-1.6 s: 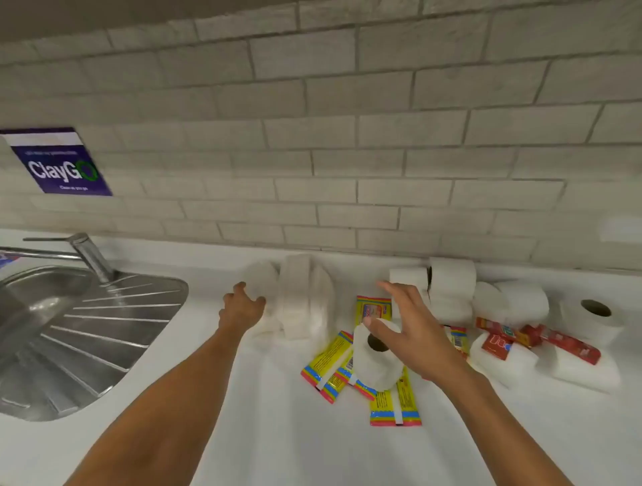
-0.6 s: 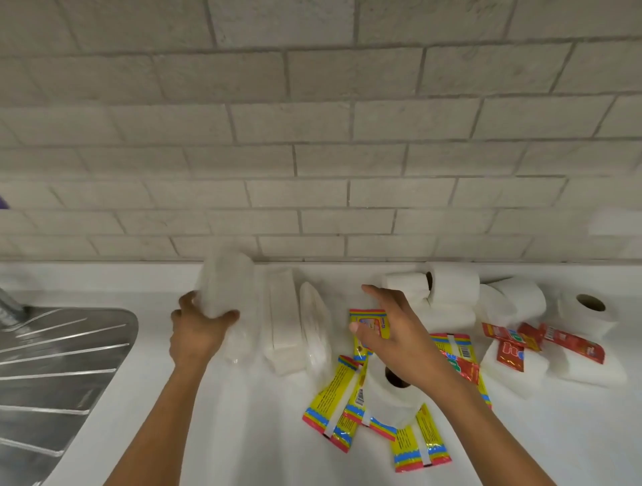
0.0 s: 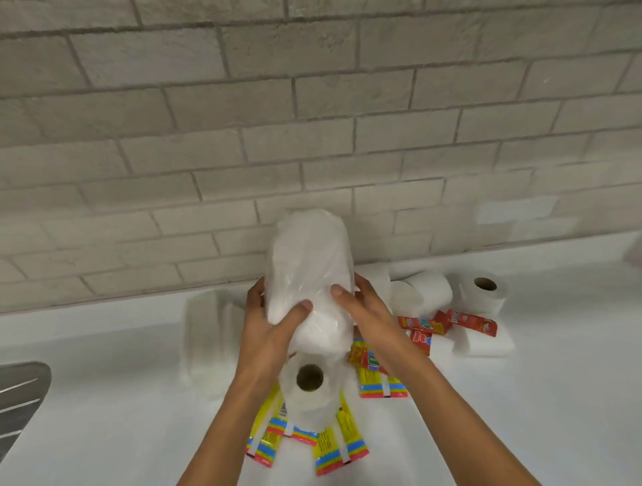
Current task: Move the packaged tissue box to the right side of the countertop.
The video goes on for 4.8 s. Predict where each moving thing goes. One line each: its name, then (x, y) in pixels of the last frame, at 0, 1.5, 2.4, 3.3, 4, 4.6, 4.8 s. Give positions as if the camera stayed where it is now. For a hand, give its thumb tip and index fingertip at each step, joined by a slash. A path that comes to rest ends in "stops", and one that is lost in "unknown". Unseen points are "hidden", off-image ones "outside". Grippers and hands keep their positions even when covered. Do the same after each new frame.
plastic-wrapped white tissue pack: (311, 278) (623, 277) (630, 278) outside outside stops
left hand: (307, 303)/(278, 275) (535, 264)/(524, 247) (594, 303)/(579, 280) (593, 317)/(568, 296) (587, 284)/(577, 255) (368, 283)/(357, 257) (276, 293)/(260, 272)
right hand: (333, 286)/(341, 269) outside/(641, 265) (620, 286)/(629, 262) (637, 280)/outside (612, 280)/(613, 253) (474, 291)/(469, 257) (424, 298)/(419, 266)

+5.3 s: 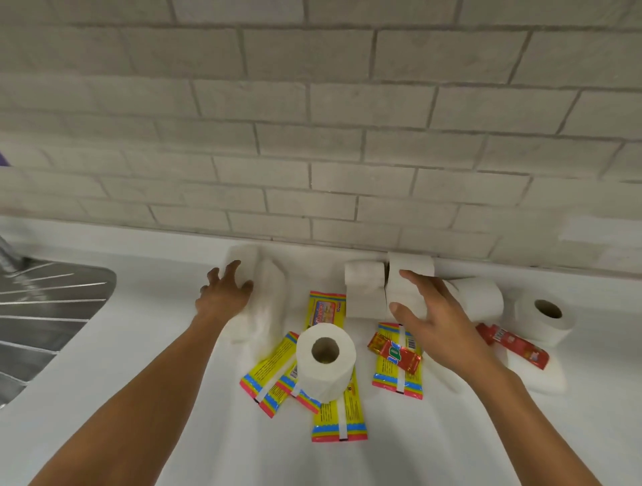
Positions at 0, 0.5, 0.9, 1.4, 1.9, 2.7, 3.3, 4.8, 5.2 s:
plastic-wrapped white tissue pack: (239, 286) (234, 289) (259, 237) (554, 267) outside outside outside outside outside
plastic-wrapped white tissue pack: (269, 301) (269, 301) (269, 301) (269, 301) (269, 301) (269, 301) (269, 301) (269, 301) (250, 321)
left hand: (249, 283)/(237, 264) (232, 288)/(226, 269) (250, 247)/(244, 218) (518, 271)/(515, 236) outside outside outside (400, 303)/(391, 277) (256, 304)/(243, 288)
right hand: (395, 301)/(402, 268) (387, 309)/(393, 279) (405, 305)/(408, 278) (592, 292)/(564, 279) outside outside outside (543, 344)/(540, 317) (451, 326)/(452, 299)

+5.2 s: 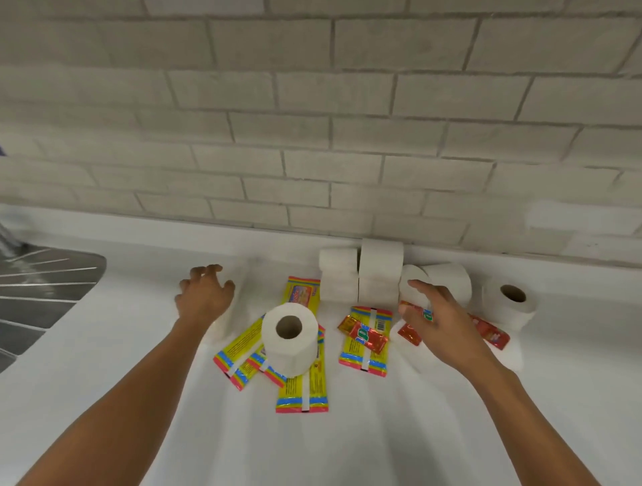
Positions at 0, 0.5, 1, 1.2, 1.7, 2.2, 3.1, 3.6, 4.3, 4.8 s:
plastic-wrapped white tissue pack: (223, 301) (217, 298) (229, 271) (268, 234) (506, 274) outside outside outside outside outside
left hand: (229, 284)/(219, 270) (219, 304)/(184, 287) (224, 276)/(205, 259) (259, 246)/(240, 226) (506, 284)/(488, 254) outside outside outside outside (519, 302)/(508, 278)
right hand: (405, 304)/(409, 280) (378, 303)/(385, 282) (387, 306)/(394, 286) (398, 300)/(403, 280) (567, 284)/(561, 266) outside outside outside outside outside

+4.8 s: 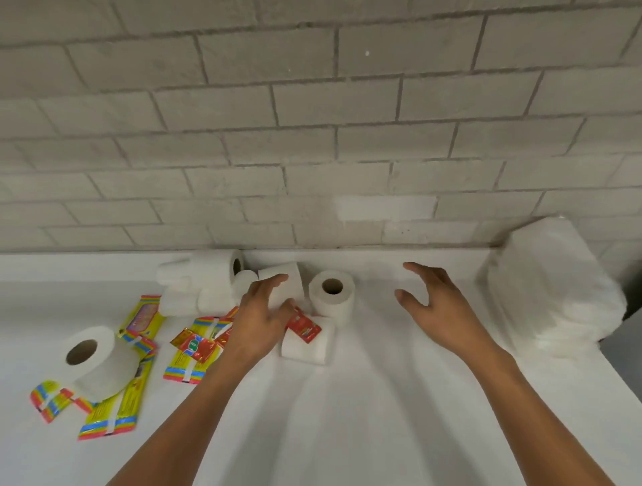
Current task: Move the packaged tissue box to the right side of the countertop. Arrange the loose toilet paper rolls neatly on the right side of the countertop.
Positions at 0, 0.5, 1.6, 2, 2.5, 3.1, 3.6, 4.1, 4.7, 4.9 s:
flattened coreless toilet paper roll: (175, 274) (180, 277) (169, 263) (236, 274) (360, 310) (433, 283) (441, 275) (431, 273) (428, 283) (428, 283)
left hand: (290, 298)/(285, 276) (169, 294)/(166, 267) (150, 278)/(142, 251) (216, 294)/(210, 259) (351, 329)/(342, 286) (354, 311)/(355, 284) (330, 310)/(333, 285) (322, 312)/(327, 288) (265, 297)/(246, 275) (256, 298)/(228, 282)
right hand: (398, 288)/(406, 261) (283, 302)/(295, 275) (253, 301)/(265, 278) (253, 299)/(281, 257) (362, 326)/(371, 293) (429, 293)/(450, 280) (431, 284)/(455, 279) (418, 283)/(444, 279) (407, 307)/(449, 292) (398, 317)/(437, 300)

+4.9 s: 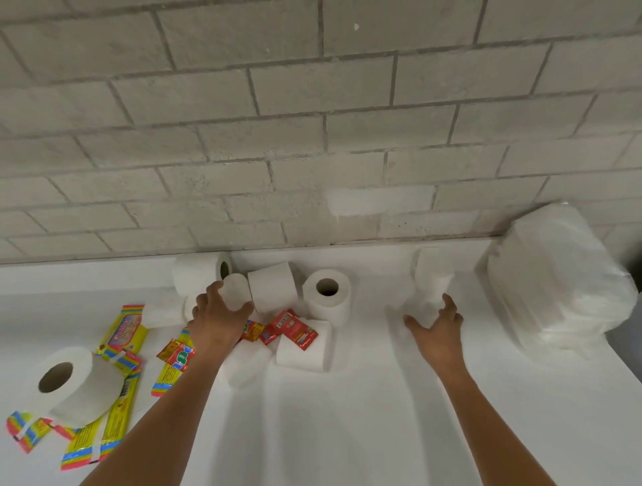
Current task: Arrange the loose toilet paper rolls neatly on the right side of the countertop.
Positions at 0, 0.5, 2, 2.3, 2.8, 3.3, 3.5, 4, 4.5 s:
flattened coreless toilet paper roll: (235, 293) (233, 287) (440, 265) (451, 243) (442, 241) stops
flattened coreless toilet paper roll: (305, 348) (305, 348) (305, 348) (305, 348) (305, 348) (305, 348) (305, 348) (306, 346) (309, 330)
left hand: (252, 302)/(221, 286) (235, 300)/(217, 284) (342, 323)/(343, 289) (330, 327)/(333, 295) (324, 328)/(329, 296) (293, 314)/(291, 292) (302, 327)/(304, 305) (320, 371)/(318, 323) (317, 350)/(303, 315)
right hand: (404, 316)/(445, 296) (367, 321)/(402, 296) (438, 266)/(462, 253) (443, 246)/(470, 242) (431, 246)/(461, 240) (426, 255)/(472, 235) (423, 264)/(472, 240) (398, 300)/(437, 268) (377, 324)/(395, 298)

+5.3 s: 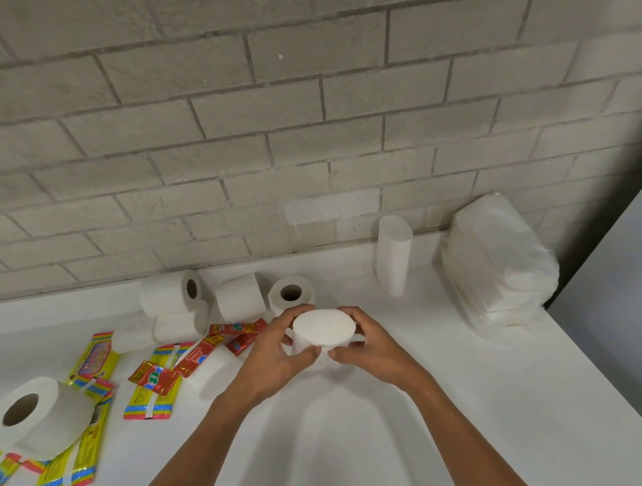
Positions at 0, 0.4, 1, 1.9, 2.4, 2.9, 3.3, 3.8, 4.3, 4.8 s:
flattened coreless toilet paper roll: (324, 334) (359, 294) (366, 275) (363, 279) stops
flattened coreless toilet paper roll: (133, 333) (133, 333) (133, 333) (133, 333) (137, 327) (149, 325) (135, 327) (162, 316) (299, 327) (367, 255)
left hand: (320, 348)/(310, 305) (316, 326)/(308, 296) (295, 334)/(295, 308) (203, 319)/(204, 304) (146, 347)/(138, 316) (148, 342)/(142, 318) (135, 344)/(121, 327) (163, 328)/(144, 308) (287, 330)/(292, 309) (292, 334)/(289, 317)
right hand: (329, 352)/(331, 315) (353, 305)/(374, 287) (354, 283)/(380, 277) (356, 304)/(381, 292) (334, 335)/(350, 315) (319, 345)/(336, 325) (297, 344)/(316, 324) (255, 338)/(275, 315) (307, 339)/(313, 307) (364, 268)/(382, 254)

